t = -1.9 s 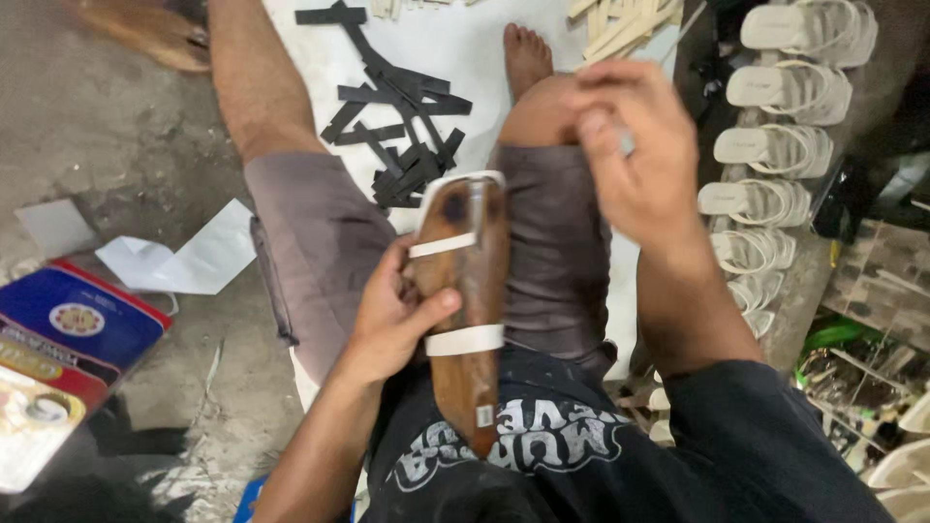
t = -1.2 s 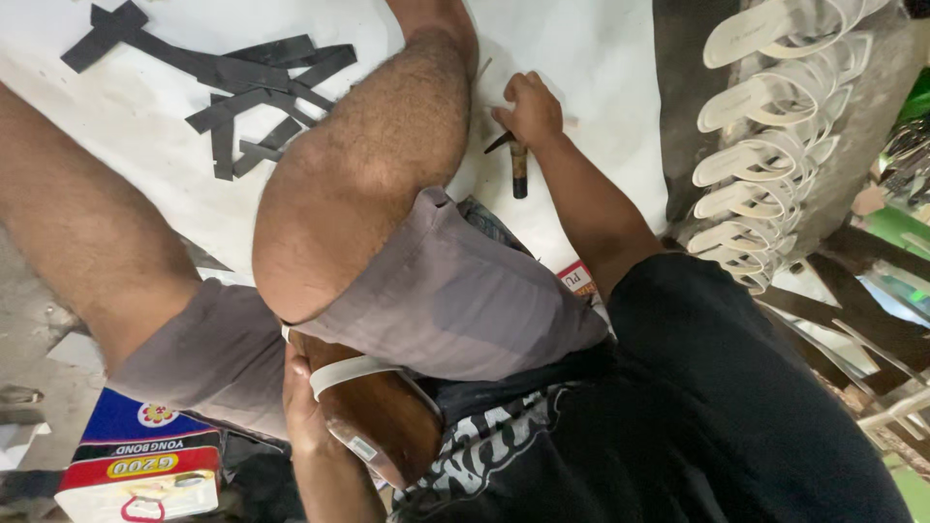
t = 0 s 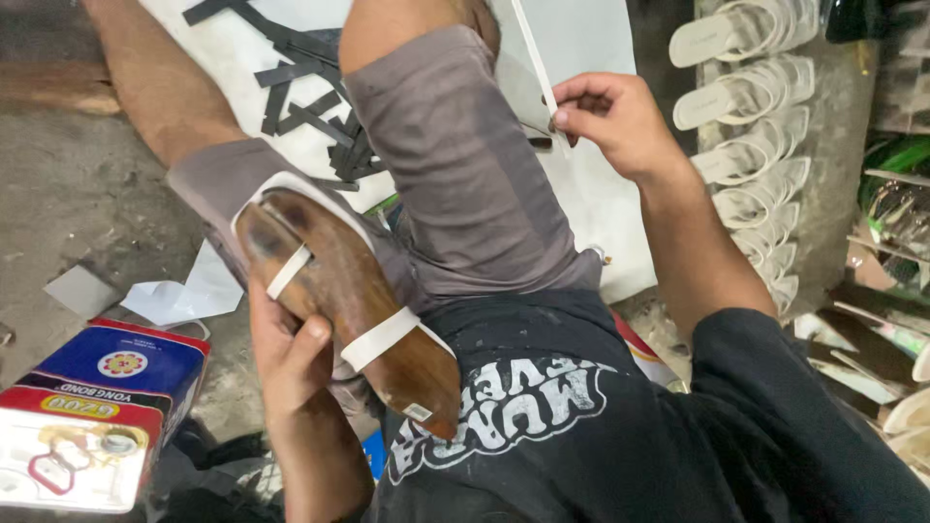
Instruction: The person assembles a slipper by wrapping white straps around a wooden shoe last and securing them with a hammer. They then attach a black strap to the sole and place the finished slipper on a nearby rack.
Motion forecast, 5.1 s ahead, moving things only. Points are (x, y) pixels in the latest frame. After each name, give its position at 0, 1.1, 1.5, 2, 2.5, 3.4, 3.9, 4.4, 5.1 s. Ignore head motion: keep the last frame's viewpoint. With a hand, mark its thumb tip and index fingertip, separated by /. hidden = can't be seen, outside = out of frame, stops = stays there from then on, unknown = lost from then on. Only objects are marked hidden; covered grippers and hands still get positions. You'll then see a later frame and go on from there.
wooden shoe last: (346, 308) (362, 338) (367, 344) (364, 347) (389, 312) (478, 298) (463, 326) (419, 234) (425, 217)
white strappy slipper: (346, 293) (358, 319) (361, 328) (356, 336) (376, 297) (457, 273) (452, 307) (418, 216) (424, 199)
thin white strap: (533, 55) (355, 346) (356, 353) (361, 361) (377, 328) (452, 294) (458, 347) (418, 214) (427, 204)
thin white strap: hidden hidden hidden hidden hidden hidden hidden (530, 134) (534, 95)
left hand: (317, 329)/(284, 249) (324, 365)/(286, 258) (324, 374)/(288, 263) (348, 374)/(292, 285) (401, 323)/(312, 248) (384, 320)/(399, 310) (409, 322)/(446, 248) (401, 249)/(408, 213) (412, 232)/(415, 201)
right hand: (558, 118)/(551, 102) (419, 275)/(413, 265) (414, 274)/(405, 267) (415, 275)/(400, 268) (375, 232)/(353, 171) (497, 156)/(447, 161) (496, 248)/(452, 207) (539, 83)/(547, 92) (538, 112)/(546, 112)

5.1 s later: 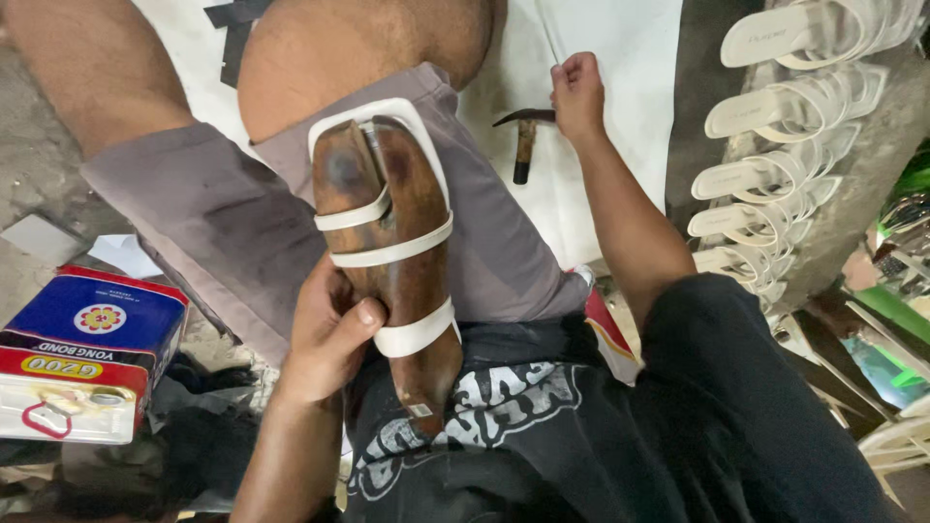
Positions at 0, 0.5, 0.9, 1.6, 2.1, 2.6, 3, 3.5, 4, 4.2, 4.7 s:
wooden shoe last: (389, 269) (421, 295) (415, 332) (523, 307) (545, 358) (360, 341) (369, 332) (346, 413) (342, 263) (350, 248) (347, 238)
white strappy slipper: (389, 244) (405, 271) (400, 310) (507, 275) (529, 322) (358, 328) (372, 321) (400, 409) (416, 201) (422, 188) (375, 265)
thin white strap: (392, 251) (407, 275) (403, 316) (514, 259) (541, 351) (360, 330) (372, 325) (375, 277) (377, 224) (389, 212) (378, 242)
thin white strap: (551, 41) (368, 366) (392, 369) (457, 368) (502, 413) (375, 382) (382, 374) hidden hidden hidden hidden
left hand: (366, 316)/(382, 229) (407, 368)/(382, 248) (389, 372)/(383, 298) (395, 354)/(415, 340) (411, 415)/(466, 306) (377, 423)/(324, 265) (357, 427)/(345, 263) (358, 503)/(366, 407) (307, 405)/(293, 364) (307, 397)/(283, 358) (296, 318)/(222, 310)
right hand: (553, 63)/(564, 62) (480, 328)/(466, 311) (488, 323)/(504, 297) (546, 288)/(535, 238) (526, 323)/(532, 280) (445, 341)/(450, 325) (442, 326)/(439, 308) (465, 450)/(373, 360) (407, 310)/(382, 224) (409, 298)/(385, 217) (571, 201)/(555, 214)

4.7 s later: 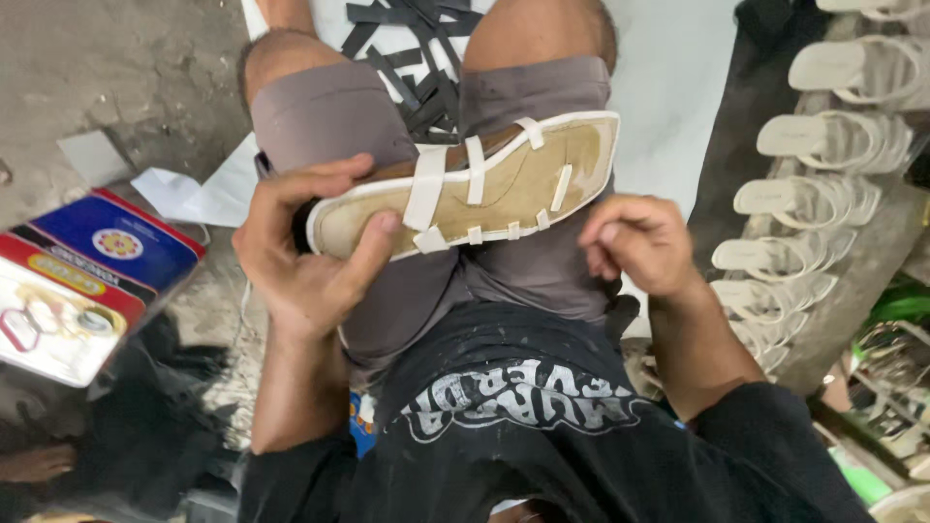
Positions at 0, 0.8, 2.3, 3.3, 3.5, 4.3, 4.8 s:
wooden shoe last: (453, 157) (431, 148) (386, 176) (380, 225) (390, 212) (380, 211) hidden
white strappy slipper: (465, 186) (468, 176) (392, 157) (384, 216) (395, 201) (385, 194) (403, 187)
thin white strap: (475, 167) (474, 154) (388, 138) (392, 197) (399, 184) (388, 180) hidden
hammer with wooden handle: hidden hidden (604, 444) (489, 295) (566, 448) (538, 361) (400, 271)
left hand: (388, 212)/(337, 184) (379, 201)/(338, 182) (294, 165)/(287, 146) (299, 199)/(286, 169) (311, 195)/(299, 175) (294, 181)/(281, 163) (314, 177)/(296, 171)
right hand: (604, 218)/(586, 228) (569, 149)/(575, 144) (573, 383)/(555, 335) (557, 289)/(528, 256) (530, 326)/(531, 314) (590, 347)/(561, 294) (478, 277)/(491, 289)

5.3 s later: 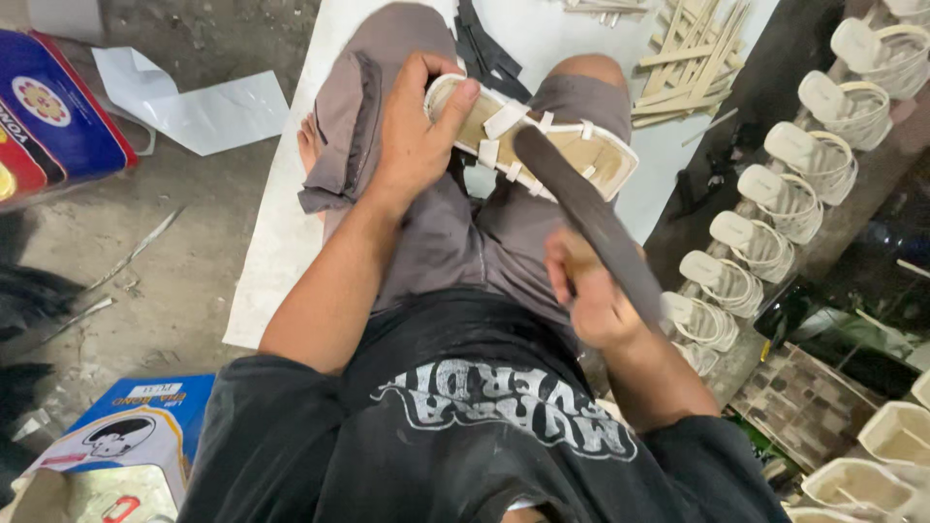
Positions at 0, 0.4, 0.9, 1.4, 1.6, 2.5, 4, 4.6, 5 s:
wooden shoe last: hidden hidden hidden hidden hidden hidden (507, 159) (453, 114) (403, 198)
white strappy slipper: (532, 138) (530, 147) (517, 143) (518, 147) (526, 133) (530, 147) (518, 150) (468, 93) (382, 215)
thin white strap: hidden hidden hidden hidden (538, 118) (541, 131) (528, 137) (441, 67) (402, 186)
hammer with wooden handle: (584, 232) (591, 225) (616, 189) (574, 179) (749, 307) (756, 262) (620, 283) hidden hidden
left hand: (474, 86)/(452, 73) (475, 92)/(453, 80) (466, 89)/(447, 71) (461, 81)/(454, 72) (459, 82)/(454, 72) (462, 85)/(456, 79) (459, 78)/(453, 78) (352, 32)/(376, 29) (295, 52)/(334, 73)
right hand: (584, 266)/(564, 251) (585, 246)/(563, 248) (631, 225)/(600, 234) (584, 204)/(558, 222) (669, 297)/(627, 258) (709, 271)/(662, 242) (615, 283)/(590, 289) (621, 239)/(603, 249) (555, 219)/(547, 226)

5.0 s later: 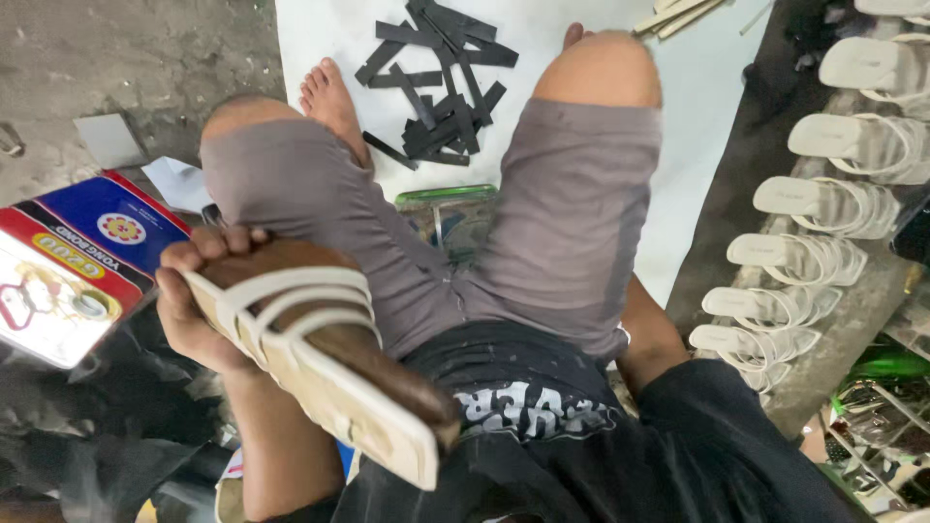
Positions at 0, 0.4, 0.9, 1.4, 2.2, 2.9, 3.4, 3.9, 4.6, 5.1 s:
wooden shoe last: (331, 331) (308, 322) (276, 368) (323, 294) hidden hidden (520, 226) (489, 242) hidden hidden
white strappy slipper: (312, 363) (306, 317) (226, 297) (270, 254) (493, 300) (516, 295) (501, 254) (483, 273) (491, 282) (495, 283)
thin white strap: (308, 296) (332, 330) hidden hidden hidden hidden hidden hidden hidden hidden
hammer with wooden handle: hidden hidden hidden (613, 254) (613, 254) (613, 254) (613, 254) (601, 251) (770, 462) outside
black strip: hidden hidden hidden (541, 36) (551, 301) (507, 306) (501, 266) (479, 286) (498, 287) (500, 288)
left hand: (160, 272)/(204, 266) (200, 236)/(236, 239) (210, 283)/(233, 279) (250, 232)/(282, 239) (405, 299)/(389, 261) (460, 295)/(404, 261) (429, 275)/(373, 235) (421, 299)/(359, 238) (413, 265)/(377, 231) (421, 266)/(384, 235)
right hand: (589, 175)/(582, 186) (523, 74)/(525, 71) (427, 141)/(408, 154) (533, 38)/(531, 18) (542, 315)/(571, 298) (494, 318)/(509, 297) (680, 179)/(689, 176) (573, 241)/(580, 247) (652, 385)/(662, 380) (583, 420)/(583, 407)

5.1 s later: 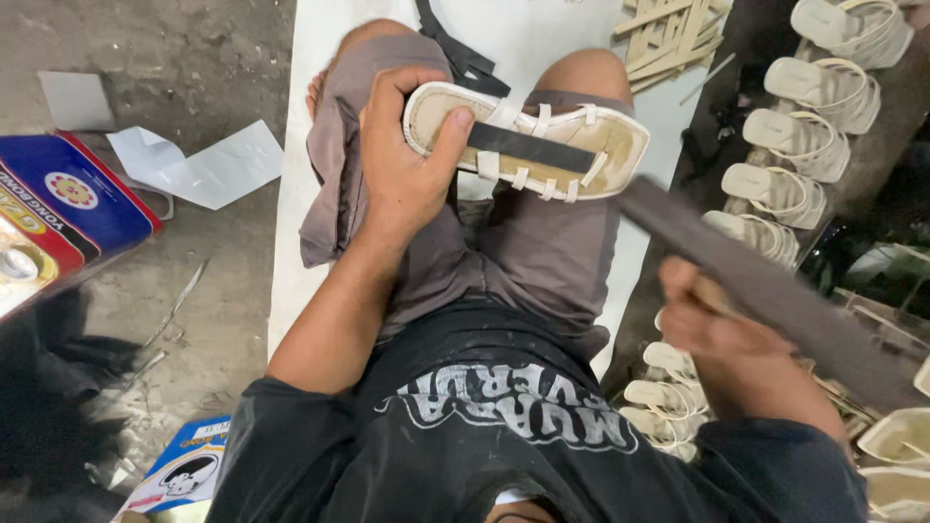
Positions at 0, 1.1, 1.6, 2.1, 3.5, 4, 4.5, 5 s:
wooden shoe last: hidden hidden hidden (523, 174) (552, 288) stops
white strappy slipper: (526, 142) (588, 148) hidden hidden hidden outside outside hidden
hammer with wooden handle: (748, 298) (702, 219) (581, 261) (584, 270) stops
black strip: (529, 148) (568, 144) hidden hidden hidden hidden hidden hidden
left hand: (464, 119)/(435, 89) (550, 159)/(560, 79) unknown
right hand: (609, 241)/(618, 199) (668, 246)/(704, 221) (565, 229)/(568, 227) (511, 216)/(588, 140) unknown

